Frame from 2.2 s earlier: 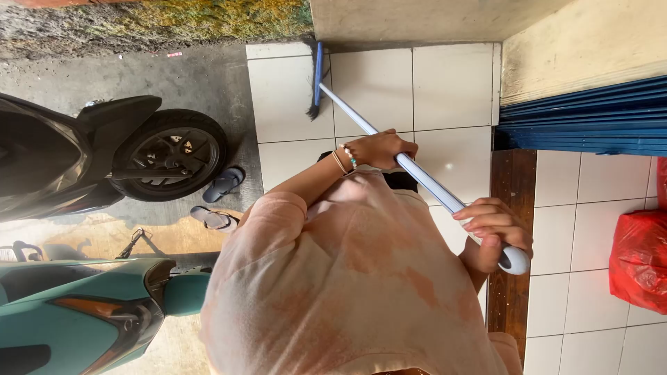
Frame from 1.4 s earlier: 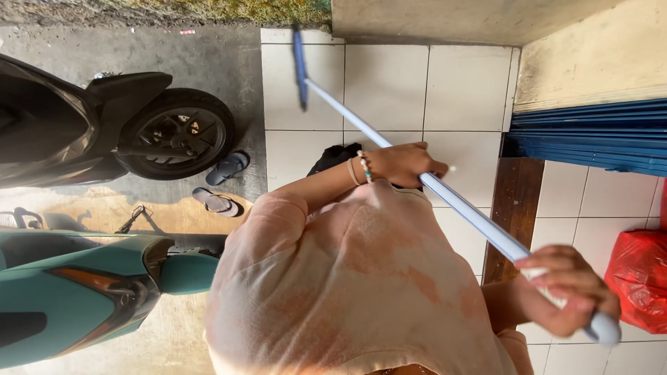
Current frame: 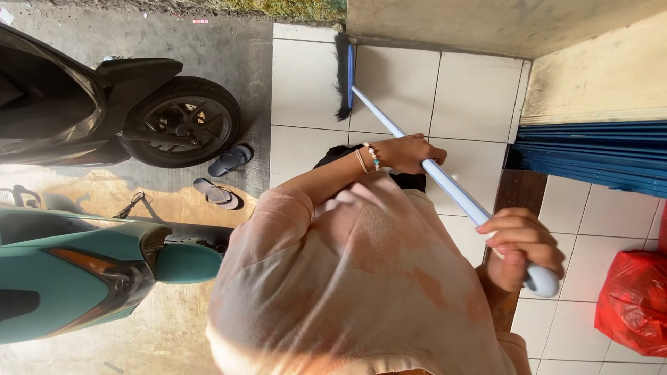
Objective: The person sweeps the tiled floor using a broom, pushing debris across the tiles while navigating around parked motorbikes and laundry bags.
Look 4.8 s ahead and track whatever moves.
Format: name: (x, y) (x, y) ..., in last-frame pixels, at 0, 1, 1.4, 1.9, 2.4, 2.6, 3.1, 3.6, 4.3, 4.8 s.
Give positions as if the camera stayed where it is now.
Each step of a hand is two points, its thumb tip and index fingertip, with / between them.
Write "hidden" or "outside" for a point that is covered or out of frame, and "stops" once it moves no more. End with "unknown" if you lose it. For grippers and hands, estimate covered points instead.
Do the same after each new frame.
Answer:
blue broom with pale long handle: (427, 165) (427, 165) (430, 163) (387, 146) (419, 162) (410, 153) (359, 137) (439, 172) (411, 158) (436, 170)
left hand: (429, 170)/(438, 167) (421, 167)/(429, 167) (424, 167)/(428, 166) (383, 149)/(392, 150) (417, 166)/(426, 165) (412, 160)/(416, 157) (354, 141)/(364, 138) (428, 171)/(449, 175) (407, 161)/(420, 160) (426, 171)/(440, 175)
right hand: (518, 251)/(508, 247) (515, 271)/(507, 257) (506, 268)/(498, 251) (476, 217)/(474, 221) (502, 245)/(501, 250) (481, 238)/(480, 234) (464, 180)/(456, 182) (516, 296)/(512, 282) (534, 256)/(525, 259) (517, 289)/(511, 279)

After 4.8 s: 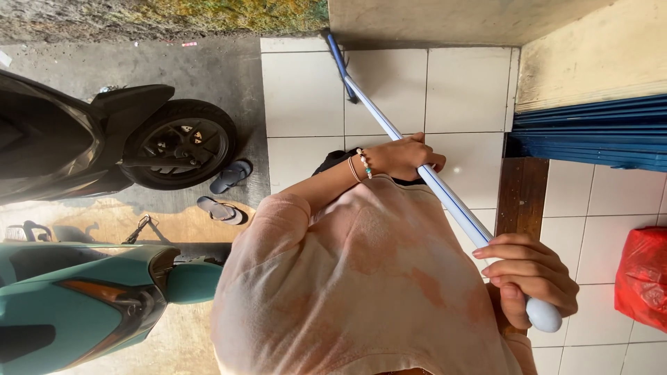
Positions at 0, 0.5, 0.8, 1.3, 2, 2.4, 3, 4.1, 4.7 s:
blue broom with pale long handle: (424, 171) (395, 157) (384, 156) (400, 155) (417, 160) (368, 130) (498, 186) (362, 114) (588, 237)
left hand: (418, 172)/(432, 174) (399, 162)/(403, 160) (387, 161)/(395, 156) (405, 163)/(409, 160) (402, 162)/(416, 162) (369, 133)/(369, 127) (488, 195)/(487, 190) (380, 125)/(379, 116) (570, 240)/(595, 243)
right hand: (510, 285)/(505, 274) (472, 231)/(468, 237) (482, 225)/(478, 229) (478, 225)/(481, 229) (552, 245)/(548, 249) (425, 179)/(430, 179) outside (462, 148)/(454, 149) outside

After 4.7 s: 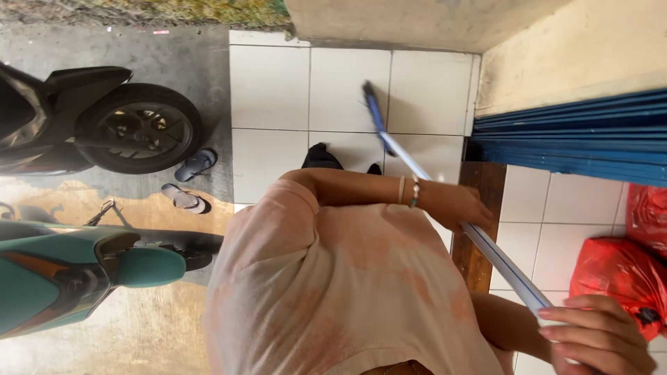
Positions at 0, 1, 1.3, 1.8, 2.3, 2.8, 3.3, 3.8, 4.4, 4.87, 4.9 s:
blue broom with pale long handle: (467, 226) (403, 208) (337, 200) (474, 346) outside (299, 370) outside outside outside outside outside
left hand: (462, 232)/(481, 235) (398, 206)/(396, 201) (354, 203)/(352, 198) (470, 331)/(477, 324) (438, 368)/(439, 363) (318, 344)/(318, 344) outside outside outside outside/(264, 370) outside/(263, 369)
right hand: (571, 345)/(569, 337) (485, 259)/(483, 260) (416, 235)/(413, 238) outside outside outside outside outside outside outside outside

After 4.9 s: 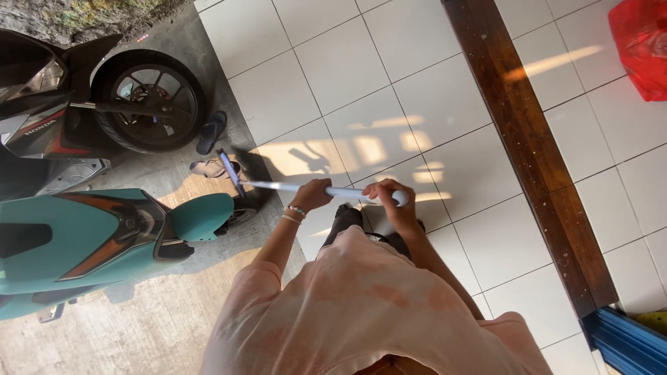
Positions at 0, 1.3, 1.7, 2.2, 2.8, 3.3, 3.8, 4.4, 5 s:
blue broom with pale long handle: (313, 190) (548, 292) (450, 367) outside outside outside outside (508, 305) outside
left hand: (333, 193)/(330, 190) (539, 282)/(530, 275) (442, 337)/(434, 330) (429, 359)/(430, 355) (565, 354)/(567, 354) outside (409, 365)/(403, 356) (490, 283)/(495, 282) (543, 367)/outside
right hand: (378, 186)/(374, 196) outside outside outside outside outside outside outside outside

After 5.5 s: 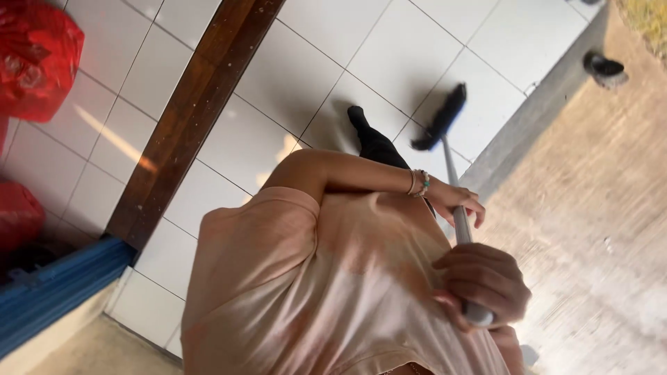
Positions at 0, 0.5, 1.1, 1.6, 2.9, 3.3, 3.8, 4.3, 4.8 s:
blue broom with pale long handle: (457, 203) (473, 281) (392, 170) (441, 160) (602, 251) (494, 173) (544, 232) (586, 255) (463, 141)
left hand: (454, 226)/(474, 224) (470, 278)/(471, 277) (387, 162)/(393, 159) (429, 156)/(437, 152) (549, 243)/(552, 236) (460, 169)/(466, 161) (502, 223)/(497, 220) (542, 249)/(545, 246) (456, 141)/(453, 135)
right hand: (431, 284)/(449, 285) outside (443, 261)/(455, 264) (508, 228)/(520, 234) outside (554, 278)/(570, 279) outside (576, 348)/(602, 325) (488, 251)/(488, 246)

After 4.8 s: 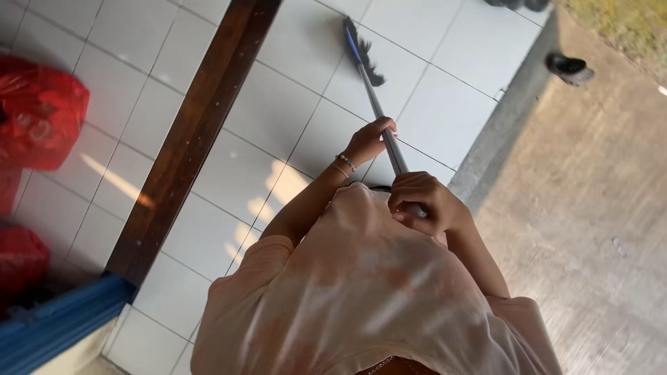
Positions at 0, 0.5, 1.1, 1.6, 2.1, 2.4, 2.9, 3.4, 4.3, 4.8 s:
blue broom with pale long handle: (385, 128) (282, 149) (283, 96) (336, 144) (425, 187) (451, 195) (463, 224) (453, 179) (450, 146) (481, 202)
left hand: (396, 137)/(393, 132) (311, 147)/(306, 138) (313, 94)/(305, 88) (354, 136)/(340, 131) (421, 169)/(408, 166) (444, 177)/(428, 176) (445, 207)/(434, 212) (434, 169)/(424, 169) (435, 141)/(420, 138) (459, 180)/(446, 186)
right hand: (397, 217)/(400, 214) (317, 230)/(308, 214) (354, 58)/(334, 87) (449, 134)/(414, 158) (608, 137)/(559, 166) (640, 122)/(594, 156) (501, 157)/(495, 165) (597, 16)/(549, 67) (631, 66)/(582, 89) (544, 97)/(535, 110)

